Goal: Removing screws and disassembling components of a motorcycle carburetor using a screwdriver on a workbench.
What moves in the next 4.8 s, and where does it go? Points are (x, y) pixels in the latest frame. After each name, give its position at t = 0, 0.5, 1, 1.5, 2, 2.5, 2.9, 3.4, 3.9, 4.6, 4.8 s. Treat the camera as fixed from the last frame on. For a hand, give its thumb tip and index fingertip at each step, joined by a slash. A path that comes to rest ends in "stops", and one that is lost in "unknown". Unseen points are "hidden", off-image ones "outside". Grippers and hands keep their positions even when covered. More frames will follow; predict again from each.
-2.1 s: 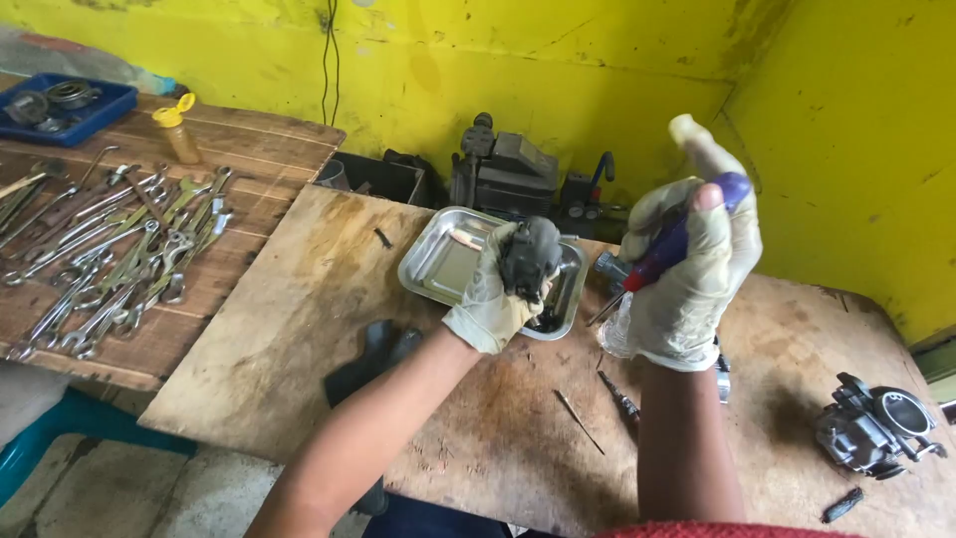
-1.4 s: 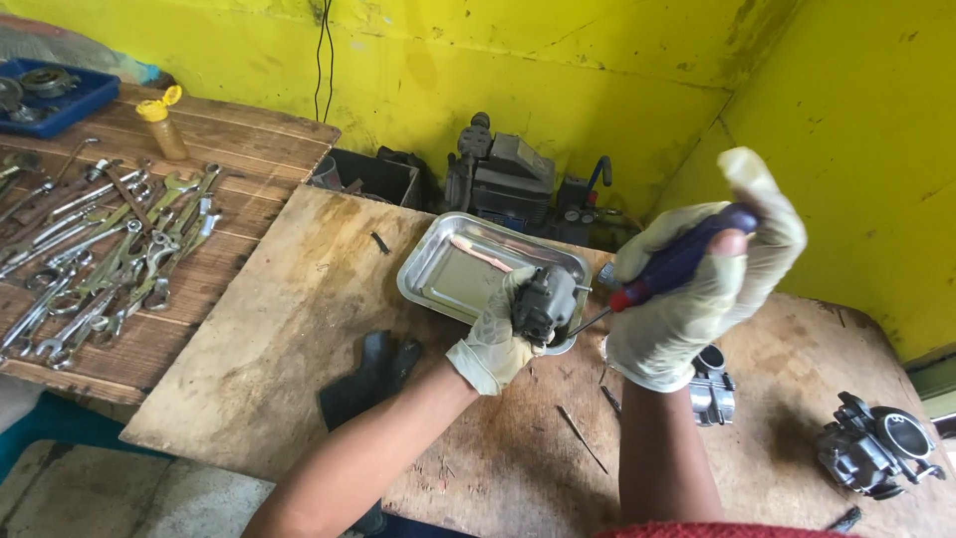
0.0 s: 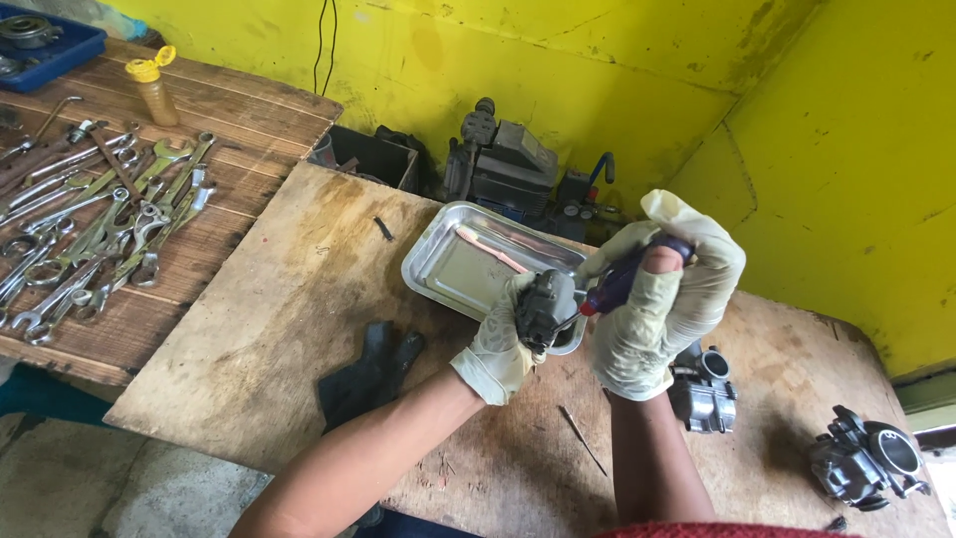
dark grey carburetor: (545, 309) (551, 327) (550, 320) (550, 321) (547, 320) (545, 320) (548, 319) (550, 322) (553, 327) stops
purple-handled screwdriver: (615, 284) (596, 299) (614, 294) (611, 297) (622, 293) (626, 290) (715, 250) (665, 247) (656, 244) (666, 252) (671, 249)
left hand: (547, 252)/(543, 277) (555, 265)/(549, 293) (542, 283)/(562, 286) (543, 284)/(565, 285) (543, 283)/(564, 287) (538, 286)/(562, 288) (535, 282)/(559, 284) (542, 287)/(565, 290) (548, 293)/(569, 298) stops
right hand: (670, 238)/(669, 210) (576, 278)/(601, 250) (657, 278)/(673, 209) (632, 274)/(639, 222) (674, 286)/(658, 242) (633, 298)/(642, 247) (769, 238)/(831, 192) (702, 218)/(721, 172) (678, 234)/(676, 171) (693, 226)/(719, 186) (699, 230)/(724, 171)

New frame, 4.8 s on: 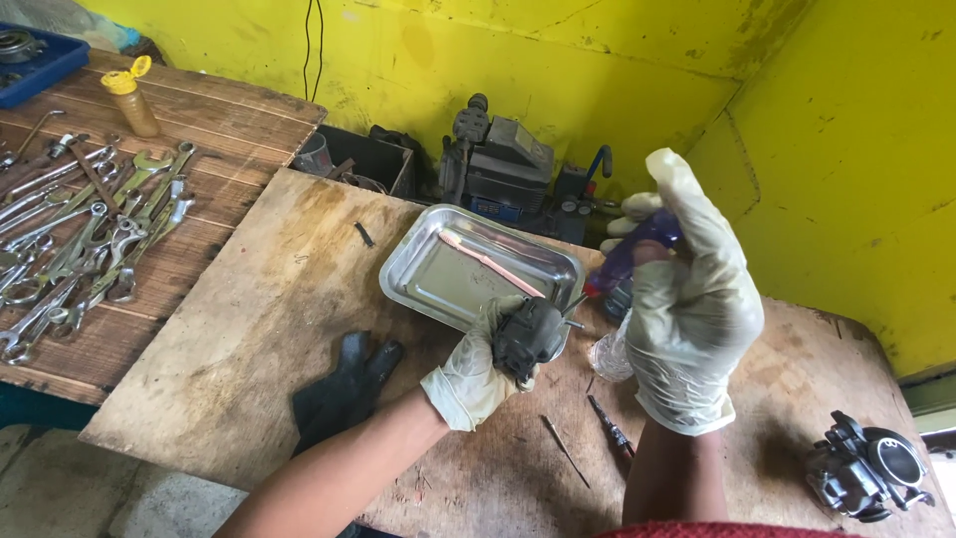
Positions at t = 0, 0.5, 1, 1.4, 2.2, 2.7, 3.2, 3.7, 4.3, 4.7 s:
purple-handled screwdriver: (617, 265) (585, 280) (551, 281) (540, 284) stops
left hand: (523, 300)/(545, 306) (515, 297)/(538, 302) (514, 297)/(536, 305) (515, 298)/(534, 307) (518, 300)/(534, 314) (521, 300)/(535, 318) (521, 303)/(534, 324) (523, 301)/(541, 320) stops
right hand: (644, 244)/(671, 178) (619, 271)/(634, 212) (581, 270)/(587, 221) (564, 270)/(604, 206) (525, 301)/(553, 229) (579, 304)/(567, 236) (562, 291)/(582, 229) (530, 294)/(566, 254) (532, 293)/(557, 236) (548, 286)/(572, 221)

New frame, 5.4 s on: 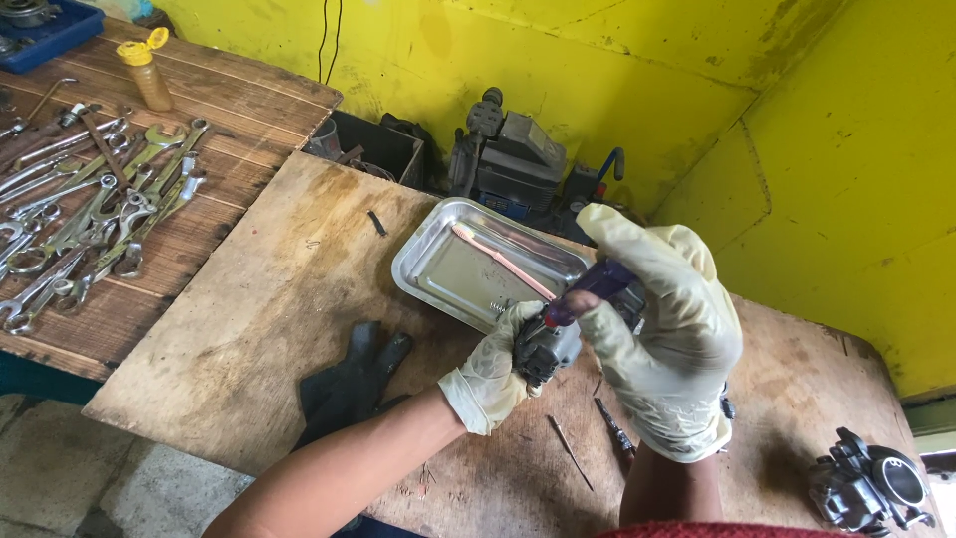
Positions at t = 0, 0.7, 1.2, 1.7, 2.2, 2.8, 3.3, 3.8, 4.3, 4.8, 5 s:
right hand: (574, 289)/(606, 237) (570, 298)/(608, 227) (623, 298)/(625, 231) (565, 290)/(598, 226) (571, 295)/(615, 215) (607, 290)/(649, 213) (598, 295)/(625, 216) (594, 296)/(617, 215) (619, 300)/(612, 234) (619, 301)/(607, 235) (610, 299)/(619, 239)

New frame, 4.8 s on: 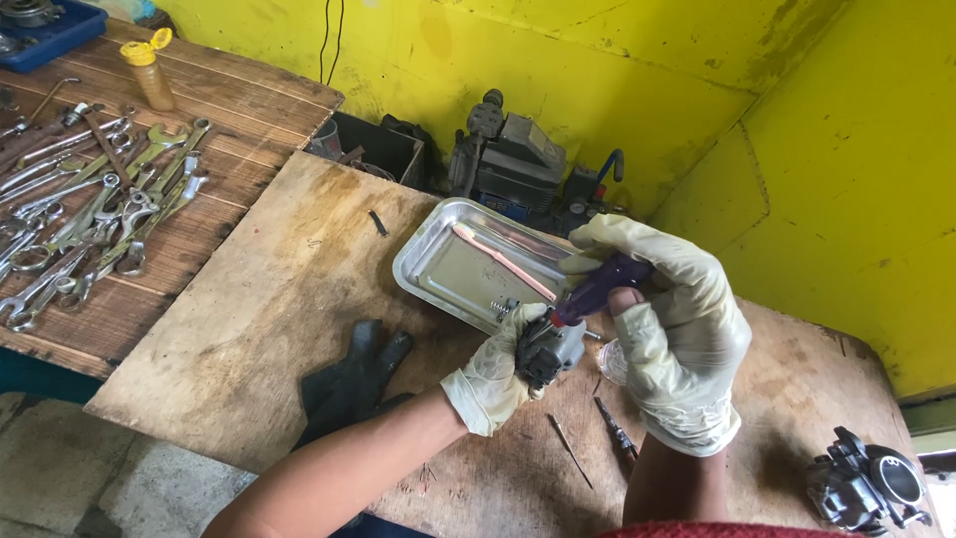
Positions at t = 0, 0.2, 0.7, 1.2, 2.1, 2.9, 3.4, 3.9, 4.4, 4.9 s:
purple-handled screwdriver: (589, 294) (585, 294) (598, 294) (636, 343) (681, 401) (700, 402) (667, 367) (670, 339) (656, 336) (627, 335)
left hand: (546, 304)/(558, 326) (547, 303)/(559, 327) (548, 304)/(570, 315) (545, 301)/(553, 327) (532, 309)/(549, 326) (539, 311)/(561, 308) (535, 298)/(568, 287) (543, 302)/(560, 300) (545, 302)/(569, 300) (542, 303)/(569, 302)
right hand: (619, 296)/(607, 232) (610, 294)/(620, 236) (624, 287)/(629, 206) (536, 340)/(523, 314) (557, 330)/(544, 307) (560, 331)/(547, 321) (666, 329)/(646, 290) (728, 326)/(765, 305) (708, 319)/(739, 294) (656, 321)/(704, 288)

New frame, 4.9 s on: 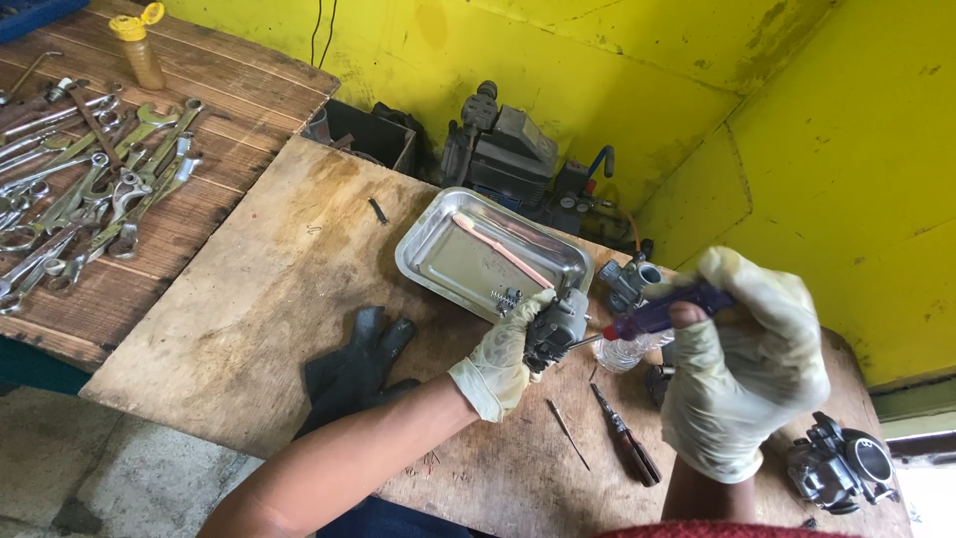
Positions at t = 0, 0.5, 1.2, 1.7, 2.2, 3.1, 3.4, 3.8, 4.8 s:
purple-handled screwdriver: (650, 317) (651, 296) (651, 299) (667, 299) (740, 291) (697, 275) (694, 275) (697, 276) (685, 277)
left hand: (547, 292)/(572, 291) (543, 289)/(567, 289) (541, 289)/(563, 291) (556, 292)/(570, 297) (543, 295)/(574, 295) (548, 299)/(573, 305) (549, 300)/(573, 302) (548, 299)/(576, 303) (558, 304)/(581, 309)
right hand: (678, 304)/(725, 273) (694, 280)/(709, 232) (682, 289)/(708, 237) (707, 298)/(743, 239) (789, 284)/(851, 246) (736, 253)/(779, 215) (732, 253)/(772, 217) (742, 256)/(778, 216) (713, 275)/(740, 209)

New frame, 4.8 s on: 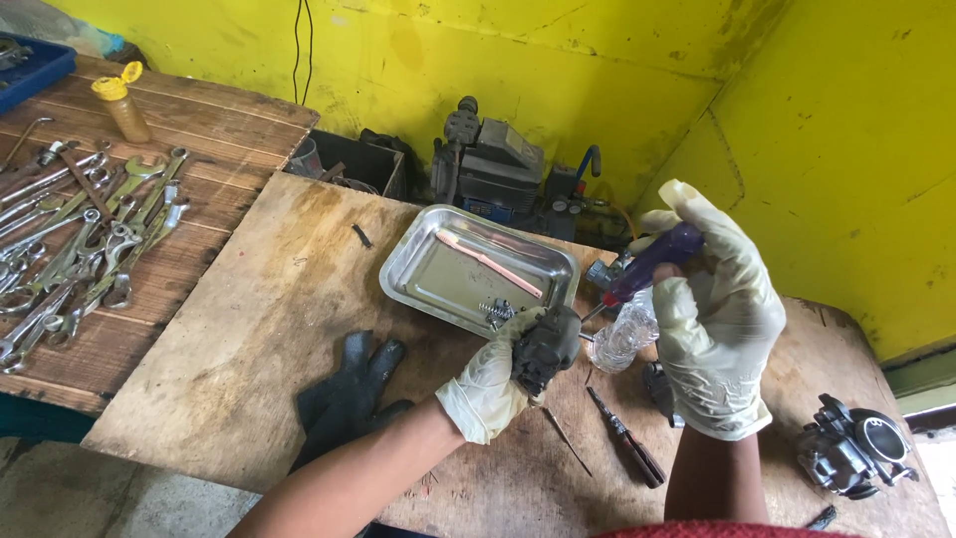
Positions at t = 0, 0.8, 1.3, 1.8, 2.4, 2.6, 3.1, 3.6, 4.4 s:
dark grey carburetor: (545, 347) (544, 347) (546, 348) (546, 349) (546, 348) (545, 348) (542, 346) (520, 321) (531, 332)
purple-handled screwdriver: (638, 275) (653, 275) (645, 282) (658, 280) (656, 276) (649, 276) (674, 273) (604, 299) (605, 310)
left hand: (538, 312)/(562, 314) (537, 313)/(557, 310) (536, 315)/(558, 314) (538, 315)/(558, 314) (539, 313)/(558, 317) (537, 313)/(557, 314) (536, 310)/(558, 309) (516, 280)/(528, 301) (530, 288)/(540, 315)
right hand: (662, 270)/(683, 202) (699, 263)/(717, 229) (676, 241)/(704, 221) (707, 263)/(715, 228) (718, 265)/(717, 215) (686, 246)/(712, 205) (749, 247)/(760, 243) (552, 296)/(562, 277) (554, 309)/(560, 307)

